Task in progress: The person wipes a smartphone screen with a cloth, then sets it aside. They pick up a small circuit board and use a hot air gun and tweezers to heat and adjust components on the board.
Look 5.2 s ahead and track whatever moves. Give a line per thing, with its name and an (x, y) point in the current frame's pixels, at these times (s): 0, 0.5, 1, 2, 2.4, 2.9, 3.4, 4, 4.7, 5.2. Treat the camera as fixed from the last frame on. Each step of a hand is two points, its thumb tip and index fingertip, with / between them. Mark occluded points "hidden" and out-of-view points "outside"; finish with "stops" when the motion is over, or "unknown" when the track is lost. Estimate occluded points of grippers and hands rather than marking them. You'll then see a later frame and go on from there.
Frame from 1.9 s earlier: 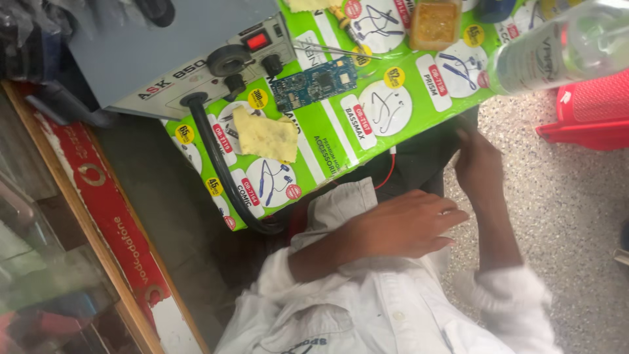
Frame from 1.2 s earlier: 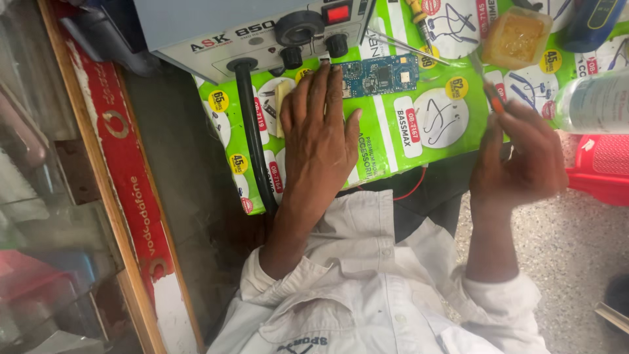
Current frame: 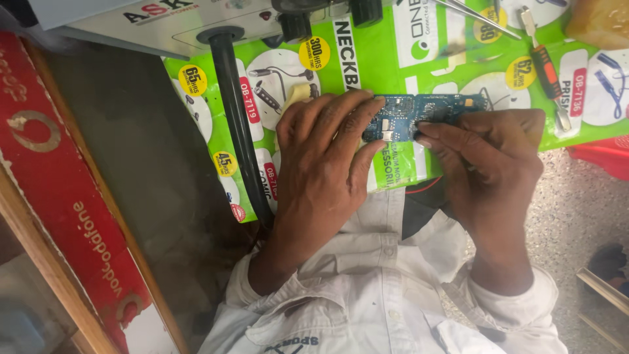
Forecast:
blue circuit board: (423, 117) (417, 101) (414, 88) (442, 99) (458, 134) (467, 163) (505, 295) (473, 298) (437, 195) (431, 143)
left hand: (380, 144)/(374, 100) (372, 116)/(365, 74) (368, 104)/(364, 62) (407, 135)/(396, 87) (419, 174)/(410, 130) (426, 194)/(412, 151) (447, 336)/(444, 351) outside (416, 248)/(390, 217) (398, 191)/(383, 153)
right hand: (427, 142)/(431, 123) (421, 120)/(430, 102) (447, 106)/(466, 99) (549, 140)/(565, 143) (572, 129)/(593, 118) (591, 171)/(603, 167) (535, 293)/(546, 301) (492, 320)/(493, 322) (448, 210)/(445, 209) (456, 167)/(455, 158)

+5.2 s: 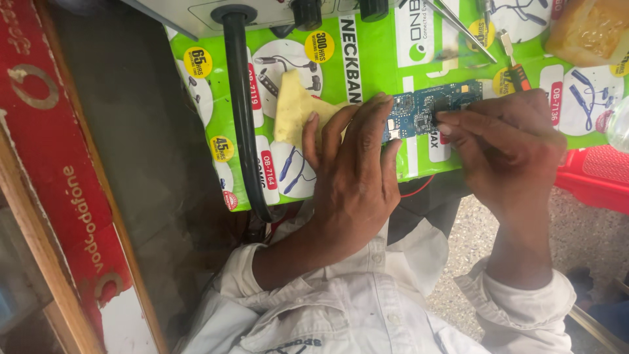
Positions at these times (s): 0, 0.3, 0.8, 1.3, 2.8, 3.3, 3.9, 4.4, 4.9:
blue circuit board: (425, 110) (427, 99) (423, 85) (421, 86) (481, 242) stops
black hot air gun with hose: (246, 148) (246, 148) (246, 148) (246, 148) (246, 148) (281, 207) (265, 263) (286, 304) (305, 331)
left hand: (393, 145)/(383, 99) (392, 134)/(383, 91) (389, 117)/(378, 73) (389, 115)/(373, 69) outside (346, 295)/(331, 265) outside outside unknown
right hand: (448, 128)/(447, 115) (428, 119)/(433, 103) (426, 107)/(428, 92) (421, 106)/(425, 91) unknown

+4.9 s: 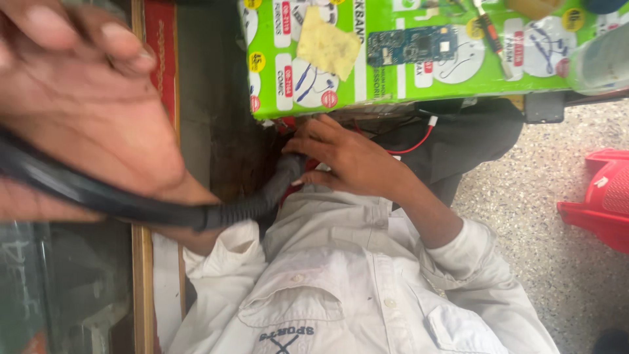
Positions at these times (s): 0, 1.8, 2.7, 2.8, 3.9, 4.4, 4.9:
black hot air gun with hose: (283, 179) outside outside (229, 15) outside hidden hidden
metal tweezers: outside outside (511, 19) (560, 44) (534, 142) (498, 206) (468, 204)
left hand: outside/(70, 59) outside outside outside outside unknown

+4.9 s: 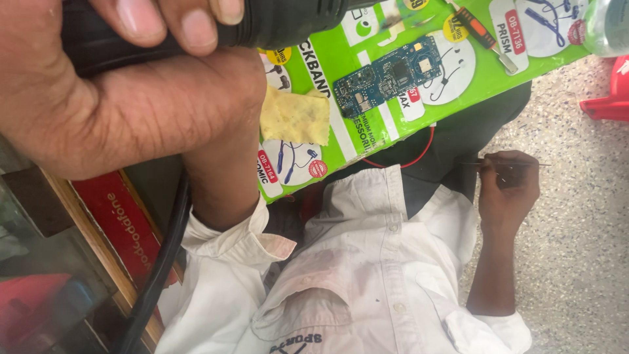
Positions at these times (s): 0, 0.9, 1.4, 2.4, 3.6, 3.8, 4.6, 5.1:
metal tweezers: (501, 164) (517, 110) (511, 106) (551, 2) outside outside outside outside
right hand: (486, 162)/(500, 157) (478, 101)/(513, 101) (475, 98)/(506, 102) (473, 44)/(494, 23) (476, 11)/outside (477, 10)/outside (523, 11)/outside (584, 16)/outside

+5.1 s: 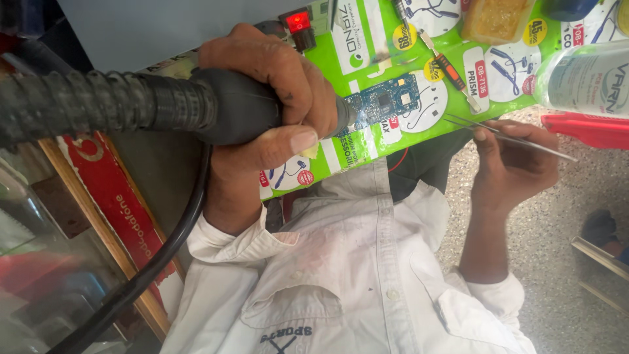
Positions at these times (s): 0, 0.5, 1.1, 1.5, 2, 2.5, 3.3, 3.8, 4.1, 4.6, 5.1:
black hot air gun with hose: (258, 108) (256, 112) (250, 126) (255, 171) (246, 172) (226, 175) (214, 180) (213, 179) (214, 189) (204, 193) (199, 194)
metal tweezers: (509, 138) (482, 150) (498, 139) (414, 62) (395, 31) (341, 56) (305, 76) hidden hidden hidden (556, 90)
left hand: (313, 133)/(278, 128) (303, 137)/(275, 123) (294, 163)/(275, 145) (299, 221)/(278, 196) (294, 215)/(269, 198) (274, 218)/(256, 202) (258, 225)/(246, 206) (256, 221)/(242, 204) (258, 225)/(243, 207) (256, 225)/(238, 212) (262, 223)/(239, 213)
right hand: (481, 126)/(511, 128) (462, 139)/(487, 141) (476, 122)/(501, 127) (387, 60)/(406, 54) (355, 31)/(371, 24) (307, 54)/(321, 46) (313, 81)/(295, 48) (295, 89)/(258, 51) (295, 89)/(244, 54) (289, 90)/(247, 56) (517, 96)/(553, 64)

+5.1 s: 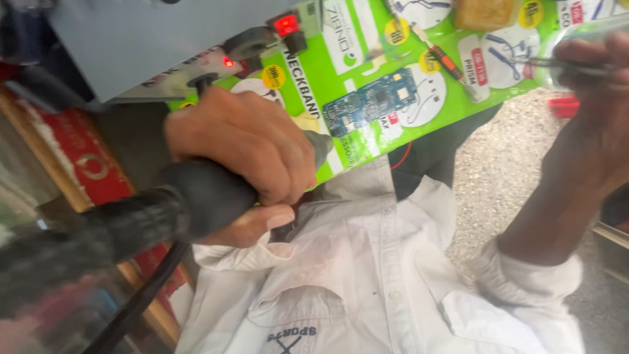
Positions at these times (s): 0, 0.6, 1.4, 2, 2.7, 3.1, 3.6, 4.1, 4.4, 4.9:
black hot air gun with hose: (228, 187) (216, 169) (202, 208) (213, 216) (226, 216) (247, 207) (243, 196) (242, 189) (237, 169) (229, 172)
metal tweezers: (565, 65) (505, 127) (509, 139) (494, 143) (493, 142) (498, 145) (485, 142) (488, 137) (460, 128) (451, 130)
left hand: (289, 212)/(266, 203) (282, 194)/(260, 180) (249, 227)/(245, 219) (250, 240)/(247, 233) (255, 228)/(254, 228) (275, 222)/(264, 210) (276, 209)/(266, 199) (278, 204)/(263, 191) (277, 177)/(258, 169) (280, 182)/(260, 175)
right hand: (526, 75)/(560, 39) (489, 117)/(514, 119) (481, 132)/(521, 124) (466, 138)/(502, 134) (471, 142)/(501, 135) (475, 140)/(509, 139) (463, 135)/(495, 138) (469, 129)/(500, 132) (438, 123)/(469, 120) (426, 126)/(454, 123)

